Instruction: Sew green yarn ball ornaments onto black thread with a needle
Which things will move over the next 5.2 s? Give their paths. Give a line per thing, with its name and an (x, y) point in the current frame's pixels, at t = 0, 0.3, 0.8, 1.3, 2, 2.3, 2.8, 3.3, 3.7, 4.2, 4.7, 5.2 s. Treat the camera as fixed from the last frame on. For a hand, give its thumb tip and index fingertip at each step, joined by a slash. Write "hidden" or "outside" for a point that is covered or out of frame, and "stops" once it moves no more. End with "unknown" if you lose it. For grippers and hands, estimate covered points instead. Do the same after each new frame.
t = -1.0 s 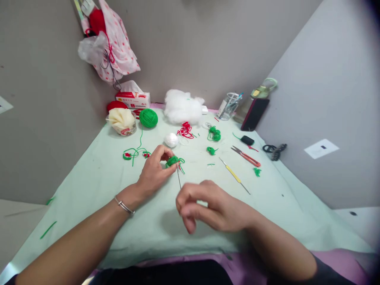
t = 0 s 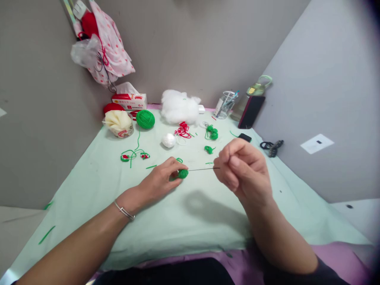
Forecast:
small green yarn ball ornament: (183, 173) (178, 164) (172, 154) (172, 154) (175, 159) (175, 158) (179, 166) (183, 176) (182, 166) (175, 157) (174, 158) (175, 161)
sewing needle: hidden hidden (162, 212) (179, 166) (179, 167) (180, 164) hidden hidden hidden (182, 163) (182, 164) hidden
left hand: (181, 178)/(189, 171) (180, 171)/(182, 160) (175, 158)/(171, 146) (175, 158)/(171, 148) (178, 161)/(175, 155) (181, 165)/(175, 155) (181, 170)/(184, 164) (185, 181)/(190, 174) (183, 169)/(186, 160) (177, 160)/(176, 153) (178, 163)/(176, 154) (180, 164)/(175, 157)
right hand: (229, 155)/(227, 161) (226, 156)/(221, 158) (172, 208)/(167, 211) (182, 169)/(178, 172) (181, 168)/(178, 171) (178, 165)/(184, 166) (185, 162)/(185, 166) (204, 143)/(206, 149) (202, 146)/(202, 148) (188, 164)/(185, 168) (187, 166)/(185, 170) (181, 164)/(185, 167)

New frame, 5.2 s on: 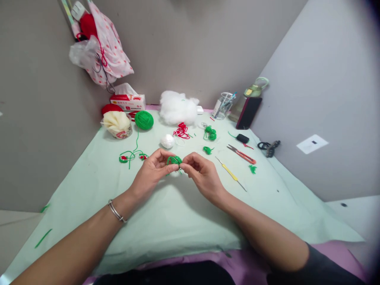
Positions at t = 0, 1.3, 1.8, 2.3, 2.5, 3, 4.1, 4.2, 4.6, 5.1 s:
small green yarn ball ornament: (174, 162) (179, 167) (176, 161) (176, 164) (178, 165) (177, 163) (176, 162) (176, 162) (177, 163) (180, 171)
left hand: (179, 165)/(174, 158) (182, 172)/(182, 163) (178, 165)/(179, 156) (179, 168)/(180, 158) (178, 167)/(180, 160) (178, 169)/(177, 159) (179, 167)/(172, 160) (179, 166)/(173, 160) (180, 168)/(175, 162) (183, 177)/(183, 170)
right hand: (180, 165)/(184, 168) (201, 148)/(200, 151) (191, 159)/(188, 163) (189, 162)/(186, 166) (189, 161)/(187, 164) (188, 163)/(182, 166) (184, 164)/(182, 167) (185, 164)/(182, 167) (183, 166)/(184, 167) (186, 161)/(186, 164)

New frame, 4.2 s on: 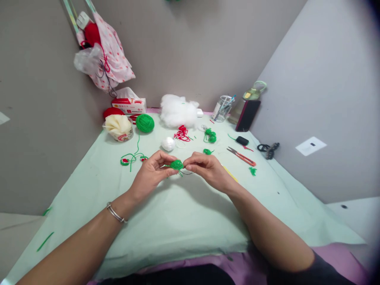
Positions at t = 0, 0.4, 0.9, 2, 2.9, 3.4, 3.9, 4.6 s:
small green yarn ball ornament: (176, 165) (178, 166) (180, 174) (174, 166) (177, 168) (180, 174) (176, 165) (177, 172)
left hand: (180, 169)/(174, 162) (180, 171)/(175, 165) (184, 179)/(184, 172) (179, 169)/(175, 162) (182, 173)/(178, 165) (183, 182)/(179, 171) (181, 170)/(176, 160) (182, 177)/(181, 172)
right hand: (185, 167)/(182, 169) (183, 168)/(185, 170) (187, 164)/(187, 166) (188, 165)/(185, 168) (186, 168)/(185, 172) (186, 175)/(190, 173) (186, 165)/(188, 167) (184, 171)/(182, 175)

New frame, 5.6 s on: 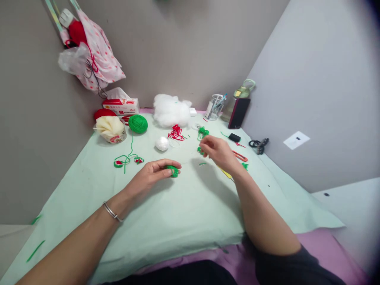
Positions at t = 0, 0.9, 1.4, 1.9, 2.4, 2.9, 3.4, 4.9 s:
small green yarn ball ornament: (173, 171) (168, 165) (171, 168) (172, 169) (173, 170) (172, 170) (176, 178) (167, 164)
sewing needle: hidden (168, 153) (171, 149) hidden hidden hidden (177, 166) hidden
red thread snips: (239, 156) (219, 138) (181, 165) (181, 168) (180, 168) (216, 140) (234, 157) (234, 157)
left hand: (175, 171)/(180, 166) (172, 165)/(174, 153) (175, 170)/(176, 154) (176, 170)/(177, 155) (176, 171)/(177, 154) (176, 171)/(176, 154) (180, 179)/(184, 162) (166, 164)/(170, 157)
right hand: (199, 148)/(201, 150) (222, 144)/(219, 143) (184, 163)/(187, 175) (181, 165)/(182, 174) (182, 165)/(183, 174) (211, 141)/(213, 146) (182, 157)/(181, 160) (188, 150)/(189, 156)

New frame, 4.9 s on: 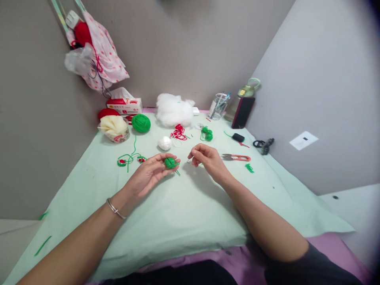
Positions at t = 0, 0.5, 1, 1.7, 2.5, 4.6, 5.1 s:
small green yarn ball ornament: (170, 163) (168, 154) (165, 154) (177, 178) stops
left hand: (169, 164)/(173, 157) (163, 154)/(170, 156) (161, 153)/(170, 155) (179, 170)/(178, 175) (157, 151)/(156, 154) (164, 163)/(169, 157) (167, 165)/(173, 160)
right hand: (191, 150)/(192, 156) (190, 150)/(191, 157) (190, 152)/(191, 158) (184, 160)/(186, 166) (216, 140)/(215, 146) unknown

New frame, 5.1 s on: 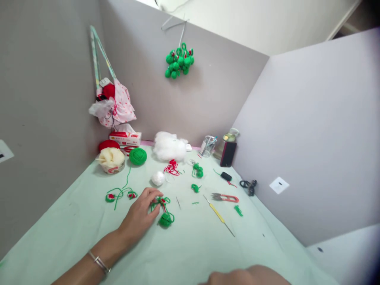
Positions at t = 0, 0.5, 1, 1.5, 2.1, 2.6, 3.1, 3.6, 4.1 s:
black thread spool: (226, 177) (225, 176) (224, 175) (191, 208) (219, 219) (246, 219) (227, 222) (197, 234) (169, 250)
left hand: (158, 205)/(163, 199) (159, 206)/(165, 201) (160, 203)/(164, 197) (172, 214)/(173, 193) unknown

